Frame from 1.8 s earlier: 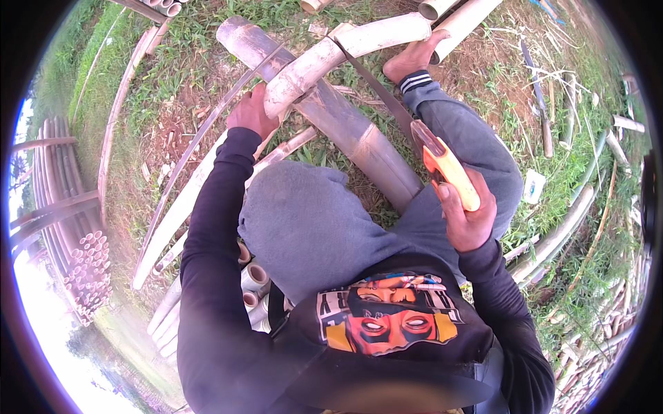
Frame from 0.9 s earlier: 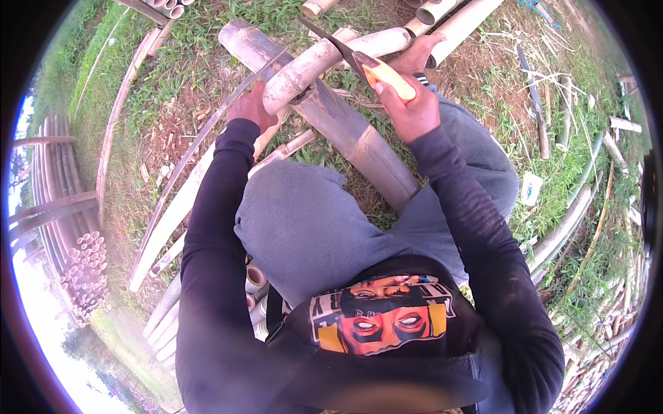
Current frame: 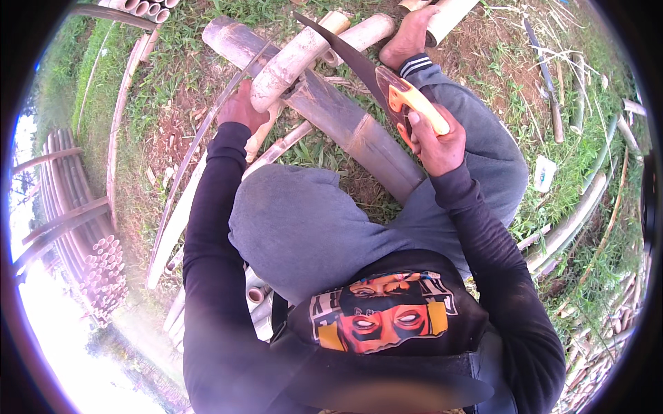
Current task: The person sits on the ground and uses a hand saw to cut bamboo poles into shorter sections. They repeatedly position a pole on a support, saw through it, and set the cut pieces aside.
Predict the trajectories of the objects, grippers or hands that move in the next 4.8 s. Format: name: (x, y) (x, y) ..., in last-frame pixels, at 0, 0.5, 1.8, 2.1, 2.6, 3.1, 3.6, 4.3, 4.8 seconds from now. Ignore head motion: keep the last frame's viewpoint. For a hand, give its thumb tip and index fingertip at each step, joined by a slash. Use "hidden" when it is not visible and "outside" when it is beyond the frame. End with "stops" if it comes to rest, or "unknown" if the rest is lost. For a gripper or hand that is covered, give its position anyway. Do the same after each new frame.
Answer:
hand saw with orange handle: (377, 81) (406, 62) (466, 62) stops
pale bamboo pole: (264, 94) (261, 94) (181, 147) (146, 130) (235, 71) (222, 98) (175, 188) (213, 227) (209, 318)
short pale bamboo offcut: (363, 34) (363, 34) (365, 208) (386, 234) (426, 185) hidden hidden hidden hidden
left hand: (265, 110)/(249, 84) (263, 113)/(246, 86) (205, 182)/(172, 122) (164, 156)/(123, 105) (226, 123)/(212, 76) (223, 136)/(200, 98) (163, 242)/(105, 241) (196, 243)/(199, 233) (185, 294)/(182, 296)
right hand: (407, 111)/(404, 107) (443, 97)/(438, 93) (389, 201)/(367, 169) (414, 222)/(385, 205) (428, 151)/(397, 143) unknown

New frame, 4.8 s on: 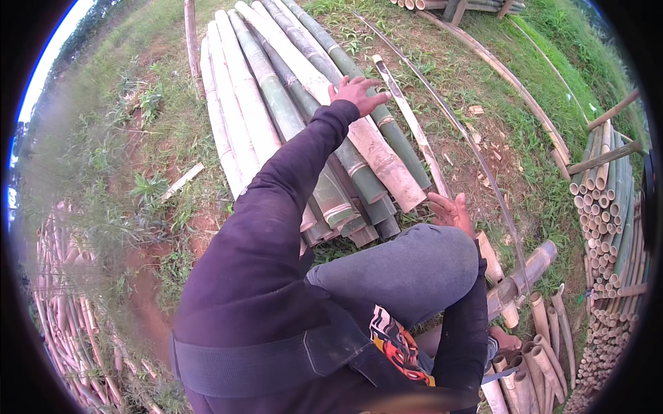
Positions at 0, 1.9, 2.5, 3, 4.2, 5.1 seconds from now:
hand saw with orange handle: (495, 377) (495, 377) (495, 377) (495, 377) (428, 405) (429, 397)
pale bamboo pole: (334, 97) (407, 91) stops

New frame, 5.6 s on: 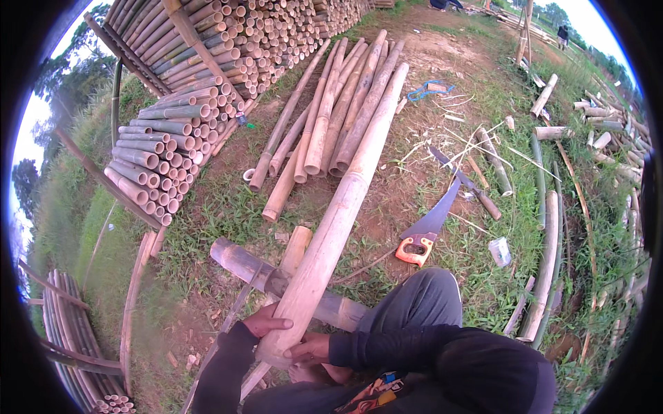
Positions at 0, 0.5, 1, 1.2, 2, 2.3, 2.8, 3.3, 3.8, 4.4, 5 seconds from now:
thick bamboo pole with dark speckles: (349, 199) (317, 250) (302, 290) (266, 342) (255, 387) (256, 382) (260, 376) (273, 373) (244, 390) (236, 349) (233, 357)
long thin bamboo measuring strip: (232, 313) (232, 313) (232, 313) (232, 313) (232, 313) (232, 313) (232, 313) (232, 313) (232, 313) (232, 313) (199, 379)
left hand: (290, 320)/(295, 306) (237, 413)/(207, 388) outside/(203, 403) (279, 391)/(267, 377) (448, 399)/(465, 346) (442, 403)/(463, 339) (443, 392)/(467, 307) (298, 379)/(279, 342) (251, 408)/(231, 384) (240, 403)/(209, 385) (229, 352)/(211, 354)
right hand: (287, 352)/(281, 349) (330, 226)/(331, 232) (329, 249)/(328, 257) (340, 243)/(336, 252) (335, 235)/(334, 245) (337, 235)/(336, 244) (341, 235)/(340, 244) (330, 291)/(327, 298) (351, 227)/(347, 237) (280, 326)/(281, 320) (255, 284)/(246, 272)

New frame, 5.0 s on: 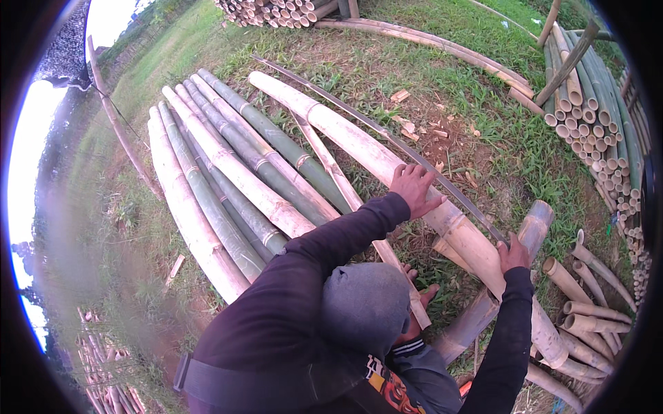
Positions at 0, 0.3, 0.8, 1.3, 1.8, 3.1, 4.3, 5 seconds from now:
hand saw with orange handle: (466, 388) (466, 388) (466, 388) (466, 388) (466, 388) (458, 411) (493, 403) (487, 404)
thick bamboo pole with dark speckles: (435, 210) (430, 204) (445, 218) (445, 221) (469, 244) (461, 234) stops
long thin bamboo measuring strip: (388, 137) (404, 133) (426, 179) (430, 190) (466, 227) (466, 220) (476, 236) (481, 241)
left hand: (440, 202)/(434, 172) (414, 160)/(417, 131) (432, 197)/(434, 185) (437, 206)/(442, 192) (437, 214)/(445, 203) (431, 209)/(444, 204) (438, 211)/(451, 207) (436, 212)/(451, 207)
right hand: (502, 245)/(512, 234) (524, 260)/(530, 256) (547, 328)/(552, 319) (549, 331)/(554, 321) (542, 331)/(553, 325) (435, 412)/outside outside outside

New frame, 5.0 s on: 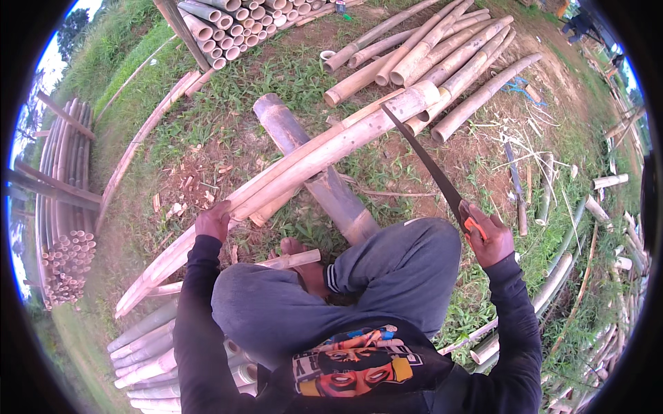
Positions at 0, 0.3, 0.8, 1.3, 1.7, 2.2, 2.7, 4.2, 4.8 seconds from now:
hand saw with orange handle: (448, 189) (446, 191) (472, 204) (463, 125) (427, 95) (383, 118) (382, 136) (346, 145) (349, 149)
thick bamboo pole with dark speckles: (256, 195) (256, 193) (258, 192) (265, 195) (255, 208) (237, 216) (242, 208) (248, 203) (248, 203)
long thin bamboo measuring strip: (250, 186) (251, 184) (251, 185) (181, 203) stops
left hand: (228, 216)/(228, 202) (227, 216)/(227, 202) (224, 216)/(225, 197) (250, 219)/(241, 176) (249, 231)/(245, 193) (229, 240)/(220, 205) (327, 143)/(315, 138) stops
right hand: (474, 228)/(472, 204) (472, 229)/(471, 204) (496, 251)/(499, 228) (483, 138)/(480, 136) (441, 95)/(438, 104) (411, 135)/(409, 122) (408, 170)/(411, 154) (370, 181)/(374, 162) (372, 186)/(378, 167)

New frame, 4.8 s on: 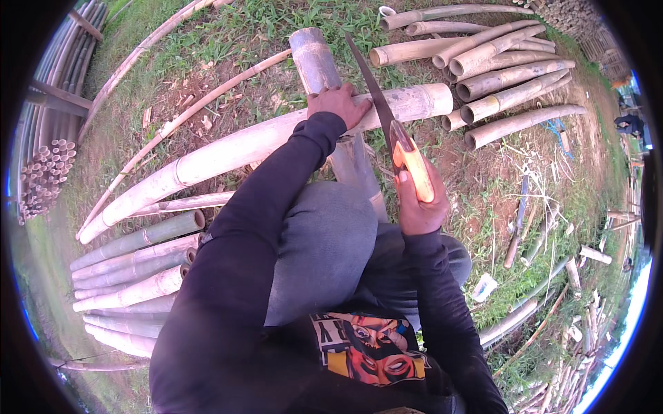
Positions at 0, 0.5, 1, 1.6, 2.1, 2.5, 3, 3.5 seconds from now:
hand saw with orange handle: (391, 124) (386, 112) (385, 110) (386, 112) (377, 95) (400, 161) (412, 197) (415, 206)
left hand: (368, 103)/(349, 95) (363, 105)/(348, 87) (292, 150)/(283, 110) stops
right hand: (403, 176)/(416, 158) (396, 159)/(409, 140) (401, 164)/(409, 159) (399, 156)/(405, 155) (391, 135)/(397, 136) (414, 220)/(421, 212) (426, 270)/(428, 266) (429, 276)/(435, 264)

